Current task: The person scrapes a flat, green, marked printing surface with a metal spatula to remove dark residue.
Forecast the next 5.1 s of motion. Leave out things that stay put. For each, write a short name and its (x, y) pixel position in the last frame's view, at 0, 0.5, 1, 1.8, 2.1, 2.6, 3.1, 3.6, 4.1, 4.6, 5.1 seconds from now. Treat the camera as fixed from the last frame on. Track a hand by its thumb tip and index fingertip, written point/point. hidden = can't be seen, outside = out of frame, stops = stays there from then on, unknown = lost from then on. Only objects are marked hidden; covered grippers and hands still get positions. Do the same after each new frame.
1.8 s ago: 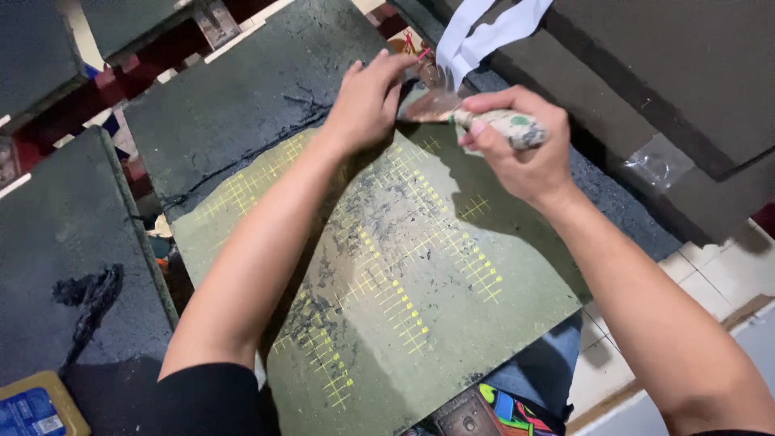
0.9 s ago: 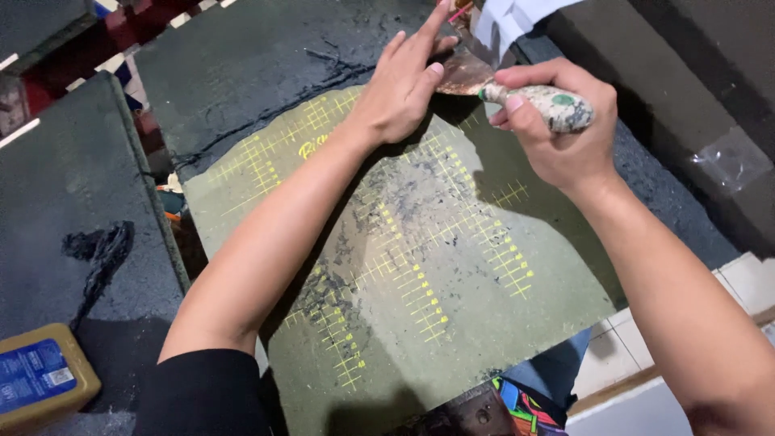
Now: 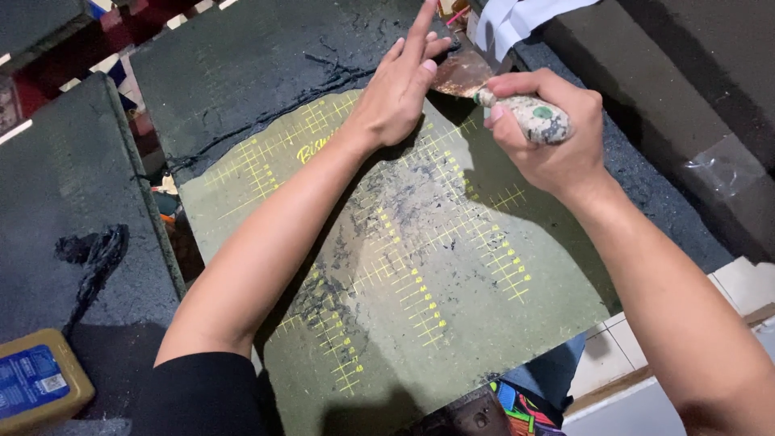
rusty metal spatula with paint-crusted handle: (494, 101) (509, 92) (472, 106) (455, 103) (463, 87) (454, 106) (471, 81) (445, 106) (482, 81) (470, 103) (464, 97)
left hand: (429, 59)/outside (379, 28)/outside (381, 60)/(394, 50) (387, 69)/(402, 59) (390, 69)/(409, 54) (377, 61)/(399, 51) (390, 67)/(407, 45) (384, 69)/(408, 54) (384, 68)/(407, 44) (392, 68)/(414, 59) (400, 71)/(416, 54)
right hand: (494, 109)/(495, 95) (534, 111)/(520, 86) (472, 123)/(473, 109) (453, 117)/(454, 102) (458, 97)/(466, 74) (454, 120)/(455, 105) (480, 91)/(480, 74) (438, 128)/(445, 109) (503, 92)/(498, 74) (468, 119)/(480, 100) (454, 114)/(465, 92)

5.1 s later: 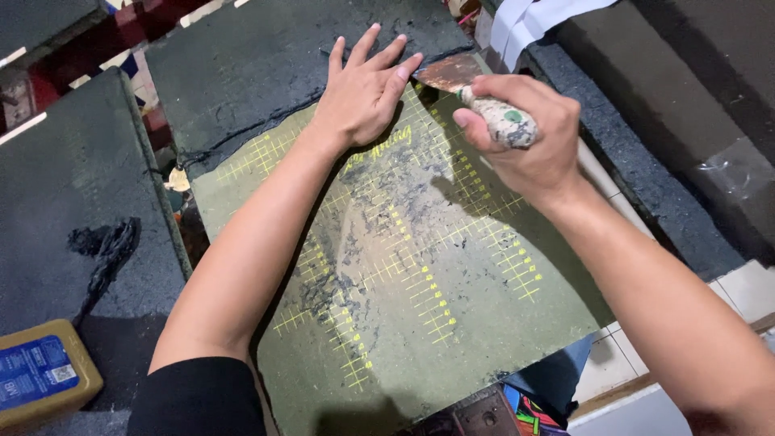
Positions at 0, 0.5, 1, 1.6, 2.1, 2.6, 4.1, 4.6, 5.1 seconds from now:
rusty metal spatula with paint-crusted handle: (470, 98) (474, 115) (459, 112) (464, 123) (448, 122) (455, 115) (457, 94) (442, 111) (456, 103)
left hand: (407, 71)/(423, 56) (415, 76)/(431, 62) (416, 75)/(431, 57) (397, 70)/(411, 79) (406, 74)/(410, 77) (398, 71)/(412, 81) (379, 58)/(402, 42) (393, 71)/(410, 52) (412, 100)/(411, 35)
right hand: (459, 115)/(471, 93) (469, 135)/(476, 116) (454, 135)/(461, 113) (465, 148)/(470, 130) (433, 149)/(447, 124) (447, 137)/(460, 118) (461, 115)/(469, 89) (429, 137)/(440, 115) (443, 124)/(451, 107)

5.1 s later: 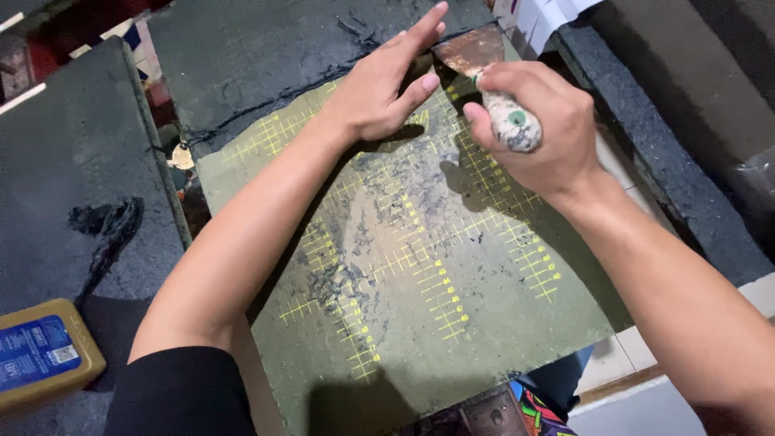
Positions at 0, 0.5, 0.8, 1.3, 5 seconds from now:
rusty metal spatula with paint-crusted handle: (487, 82) (510, 76) (542, 68) (574, 58) (260, 205)
left hand: (437, 78)/(440, 5) (442, 78)/(436, 7) (445, 77)/(453, 37) (455, 73)/(457, 26) unknown
right hand: (471, 105)/(481, 87) (513, 84)/(513, 74) (555, 75)/(552, 64) (598, 61)/(593, 50) (277, 224)/(300, 202)

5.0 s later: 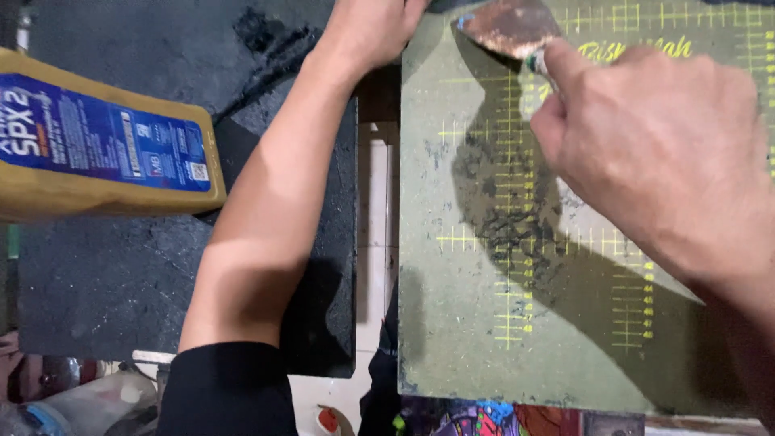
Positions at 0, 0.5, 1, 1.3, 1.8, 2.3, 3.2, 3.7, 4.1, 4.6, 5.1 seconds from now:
rusty metal spatula with paint-crusted handle: (540, 59) (545, 10) (611, 59) (577, 46) (599, 46) (600, 58) (622, 84) (623, 129) (593, 237) (553, 236) (549, 231)
right hand: (559, 89)/(580, 78) (578, 51)/(581, 35) outside outside outside (590, 9)/outside (656, 43)/(622, 70) (627, 141)/(630, 117) (540, 282)/(576, 226) (510, 277)/(527, 237) (504, 277)/(526, 234)

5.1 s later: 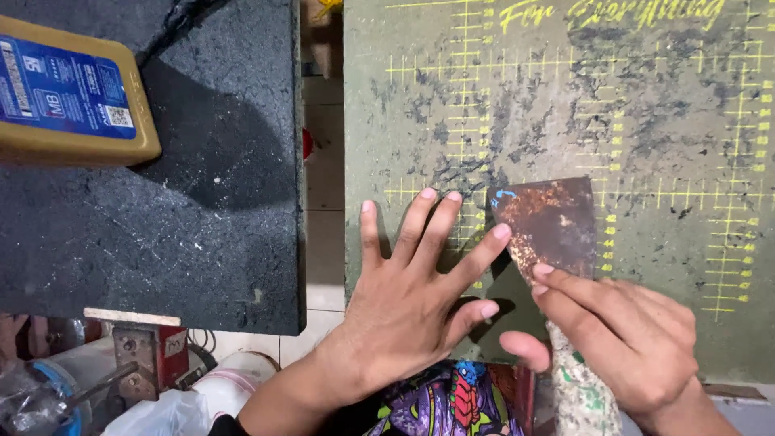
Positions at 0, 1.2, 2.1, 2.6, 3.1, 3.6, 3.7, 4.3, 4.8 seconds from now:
rusty metal spatula with paint-crusted handle: (564, 294) (565, 278) (523, 276) (528, 284) (526, 258) (534, 249) (539, 254) (563, 264) (572, 257)
left hand: (499, 308)/(504, 231) (499, 296)/(500, 214) (490, 286)/(507, 209) (492, 276)/(497, 200) (483, 279)/(481, 202) (496, 284)/(492, 199) (495, 281)/(498, 201) (504, 274)/(506, 193) (504, 275)/(506, 195)
right hand: (509, 344)/(536, 295) (500, 321)/(533, 282) (466, 386)/(506, 240) (486, 335)/(512, 287) (499, 301)/(503, 264) (497, 299)/(526, 252) (505, 296)/(531, 262) (521, 392)/(559, 269) (549, 315)/(562, 279)

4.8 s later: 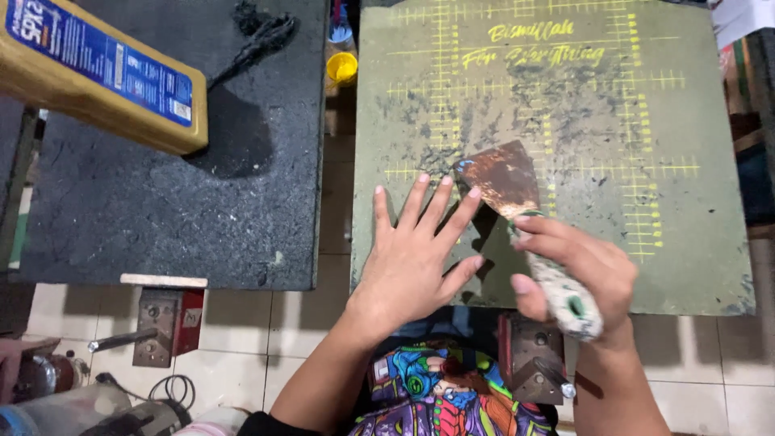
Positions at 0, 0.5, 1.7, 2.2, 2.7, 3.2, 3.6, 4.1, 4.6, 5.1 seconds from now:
rusty metal spatula with paint-crusted handle: (526, 226) (514, 257) (487, 202) (525, 152) (546, 142) (581, 148) (612, 144) (573, 138) (590, 130) (576, 131)
left hand: (481, 260)/(477, 191) (452, 287)/(442, 217) (473, 215)/(473, 172) (420, 169)/(426, 110) (483, 171)/(474, 162) (461, 257)/(442, 186) (458, 266)/(436, 192) (459, 181)/(475, 152) (450, 172)/(484, 147) (437, 164)/(487, 163)
right hand: (513, 272)/(521, 245) (499, 297)/(502, 283) (494, 260)/(498, 201) (591, 183)/(559, 137) (578, 116)/(580, 98) (637, 134)/(629, 124) (636, 114)/(642, 108) (576, 135)/(606, 103) (600, 112)/(611, 104) (578, 118)/(593, 109)

